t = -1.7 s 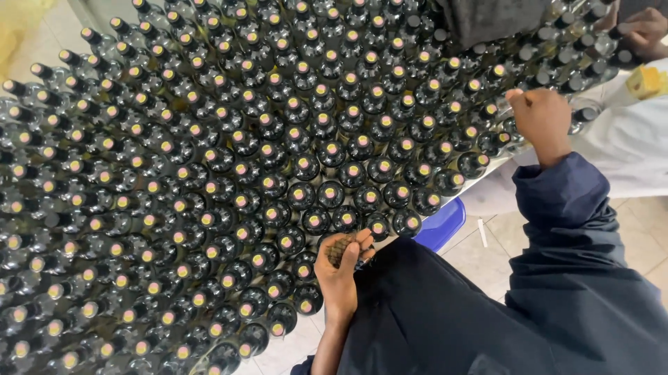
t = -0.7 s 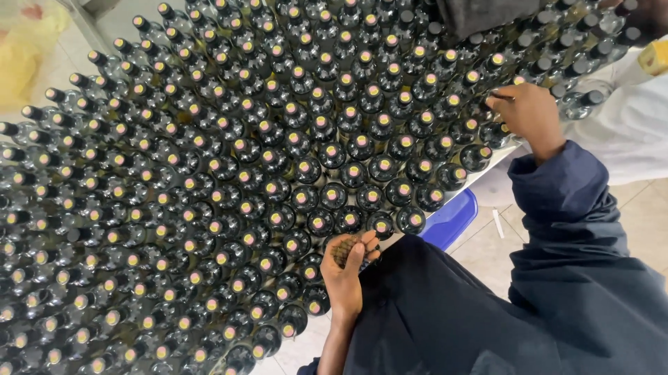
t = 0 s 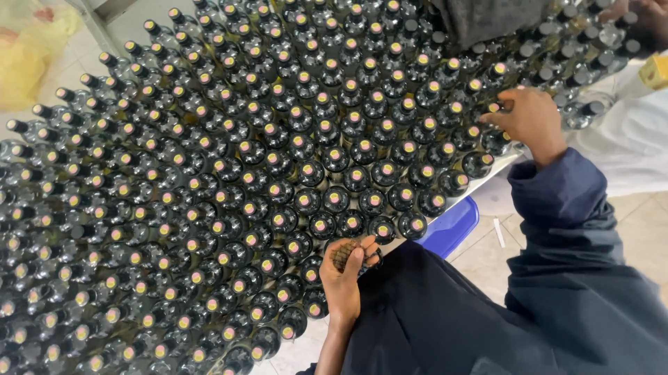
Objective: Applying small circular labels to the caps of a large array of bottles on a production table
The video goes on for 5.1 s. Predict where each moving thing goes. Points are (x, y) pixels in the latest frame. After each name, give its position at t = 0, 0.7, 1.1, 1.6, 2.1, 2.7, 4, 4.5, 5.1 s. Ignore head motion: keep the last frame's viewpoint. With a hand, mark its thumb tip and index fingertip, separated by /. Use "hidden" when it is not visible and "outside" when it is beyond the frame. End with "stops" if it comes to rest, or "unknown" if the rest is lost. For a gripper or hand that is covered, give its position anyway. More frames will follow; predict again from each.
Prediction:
bunch of clear printed cap seals: (347, 258) (388, 243) (397, 246) (376, 251) (376, 248) (389, 251) (333, 272) (343, 263) (345, 261)
single clear cap seal: hidden (403, 231) (441, 212) (557, 118) (534, 117) (533, 121) hidden hidden hidden
left hand: (358, 247)/(358, 243) (402, 240)/(400, 232) (416, 242)/(414, 237) (390, 243)/(387, 239) (389, 239)/(386, 234) (393, 247)/(391, 230) (338, 259)/(338, 253) (348, 251)/(348, 246) (350, 249)/(350, 244)
right hand: (479, 116)/(501, 96) (410, 231)/(402, 228) (446, 210)/(442, 211) (565, 109)/(579, 141) (528, 114)/(537, 128) (515, 131)/(537, 112) (491, 62)/(521, 81) (471, 76)/(480, 83) (490, 68)/(515, 86)

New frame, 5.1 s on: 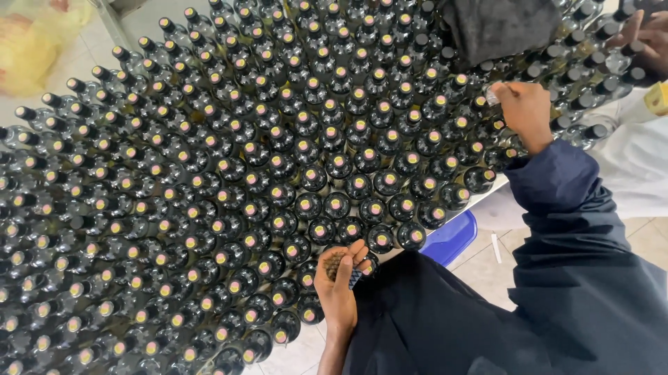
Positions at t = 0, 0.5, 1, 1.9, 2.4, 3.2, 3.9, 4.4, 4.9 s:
bunch of clear printed cap seals: (340, 268) (339, 269) (340, 267) (379, 256) (355, 262) (354, 255) (359, 256) (360, 252) (342, 264)
single clear cap seal: (493, 96) (481, 98) (480, 103) hidden hidden hidden hidden hidden hidden
single clear cap seal: hidden hidden hidden (405, 233) (492, 87) (462, 73) (460, 82) hidden hidden
left hand: (346, 257)/(346, 251) (345, 257)/(345, 251) (346, 259)/(345, 249) (398, 251)/(395, 249) (371, 254)/(371, 251) (366, 244)/(364, 239) (362, 251)/(357, 233) (377, 247)/(373, 239) (357, 254)/(355, 251)
right hand: (496, 86)/(520, 106) (478, 101)/(483, 95) (469, 109)/(491, 116) (413, 228)/(405, 225) (497, 80)/(514, 99) (456, 83)/(464, 73) (450, 92)/(462, 74) (379, 247)/(370, 236) (424, 101)/(432, 112)

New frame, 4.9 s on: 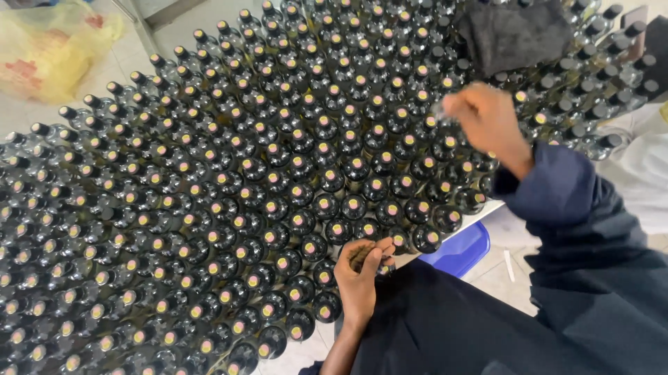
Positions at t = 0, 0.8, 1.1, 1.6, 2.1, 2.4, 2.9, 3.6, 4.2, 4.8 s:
bunch of clear printed cap seals: (362, 257) (348, 256) (351, 257) (357, 255) (366, 252) (368, 259) (351, 271) (348, 268) (349, 268) (355, 245)
single clear cap seal: (440, 110) (427, 63) (427, 71) hidden hidden hidden hidden hidden hidden hidden
single clear cap seal: hidden hidden hidden hidden hidden (376, 246) (443, 100) (411, 48) (411, 51) hidden
left hand: (377, 248)/(376, 245) (360, 244)/(358, 242) (363, 244)/(361, 241) (355, 248)/(354, 235) (368, 239)/(367, 236) (377, 252)/(370, 236) (354, 262)/(354, 248) (349, 262)/(347, 247) (356, 261)/(351, 248) (372, 232)/(367, 229)
right hand: (445, 104)/(453, 116) (423, 67)/(430, 65) (421, 83)/(428, 58) (413, 81)/(420, 55) (369, 258)/(367, 240) (377, 243)/(376, 236) (447, 86)/(447, 97) (408, 39)/(429, 52) (401, 64)/(412, 41) (368, 220)/(362, 209)

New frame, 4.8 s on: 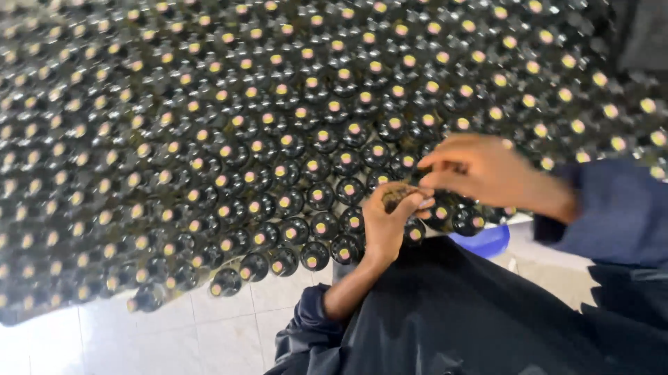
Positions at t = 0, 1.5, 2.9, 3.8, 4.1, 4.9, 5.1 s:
bunch of clear printed cap seals: (398, 200) (369, 200) (359, 210) (368, 200) (370, 183) (370, 203) (373, 203)
left hand: (421, 192)/(415, 188) (365, 189)/(371, 181) (356, 202)/(359, 188) (370, 194)/(372, 180) (378, 181)/(377, 174) (376, 199)/(376, 189) (379, 200)/(379, 188)
right hand: (424, 178)/(420, 165) outside outside outside (399, 88)/(399, 85) (477, 6)/outside outside

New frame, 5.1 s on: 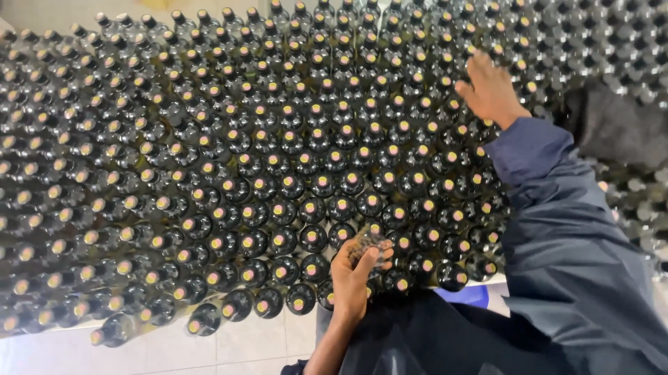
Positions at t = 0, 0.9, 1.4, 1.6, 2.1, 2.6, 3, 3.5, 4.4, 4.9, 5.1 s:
bunch of clear printed cap seals: (366, 251) (366, 249) (350, 249) (350, 248) (351, 246) (349, 249) (356, 252) (374, 244) (339, 255) (343, 248) (339, 249)
single clear cap seal: hidden (442, 136) (455, 80) (447, 79) (449, 81) (447, 81) (446, 81) hidden hidden hidden hidden
left hand: (373, 249)/(373, 237) (379, 245)/(378, 241) (357, 243)/(356, 240) (358, 241)/(355, 239) (360, 240)/(356, 235) (359, 244)/(355, 242) (364, 248)/(364, 242) (384, 244)/(382, 236) (350, 250)/(350, 247) (354, 244)/(352, 239) (350, 244)/(349, 236)
right hand: (460, 87)/(469, 56) (445, 130)/(443, 128) (455, 73)/(475, 85) (447, 73)/(469, 85) (438, 89)/(451, 74) (434, 90)/(452, 66) (439, 91)/(444, 69) (394, 224)/(394, 216) (436, 90)/(444, 91) (424, 92)/(428, 102) (419, 108)/(431, 94)

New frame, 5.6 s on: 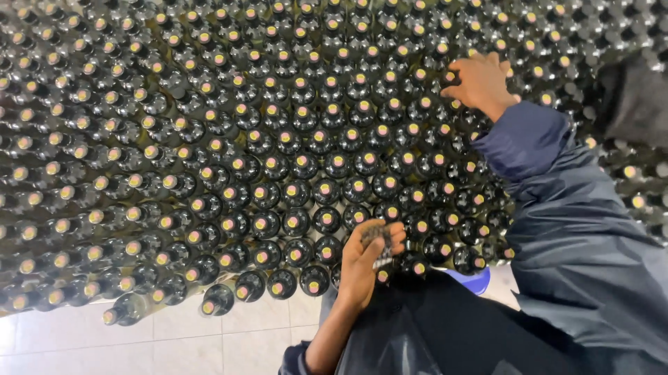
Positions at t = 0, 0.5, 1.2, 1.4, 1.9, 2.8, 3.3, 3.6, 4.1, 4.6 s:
bunch of clear printed cap seals: (379, 243) (403, 243) (364, 246) (357, 241) (359, 233) (363, 214) (366, 220) (381, 254) (382, 250) (381, 245)
single clear cap seal: hidden hidden (473, 41) (462, 43) (450, 44) hidden hidden hidden hidden hidden
single clear cap seal: hidden hidden hidden hidden hidden hidden (378, 208) (445, 51) (458, 23) (455, 19)
left hand: (380, 237)/(384, 223) (421, 244)/(417, 234) (374, 241)/(373, 234) (364, 236)/(363, 232) (370, 227)/(368, 224) (369, 212)/(369, 202) (375, 211)/(367, 207) (382, 248)/(377, 227) (378, 239)/(382, 231) (379, 234)/(381, 225)
right hand: (443, 91)/(452, 62) (430, 236)/(421, 232) (477, 38)/(476, 39) (459, 36)/(471, 54) (451, 36)/(468, 56) (402, 71)/(429, 75) (379, 200)/(373, 200) (453, 34)/(449, 36) (460, 9)/(475, 27) (442, 32)/(451, 11)

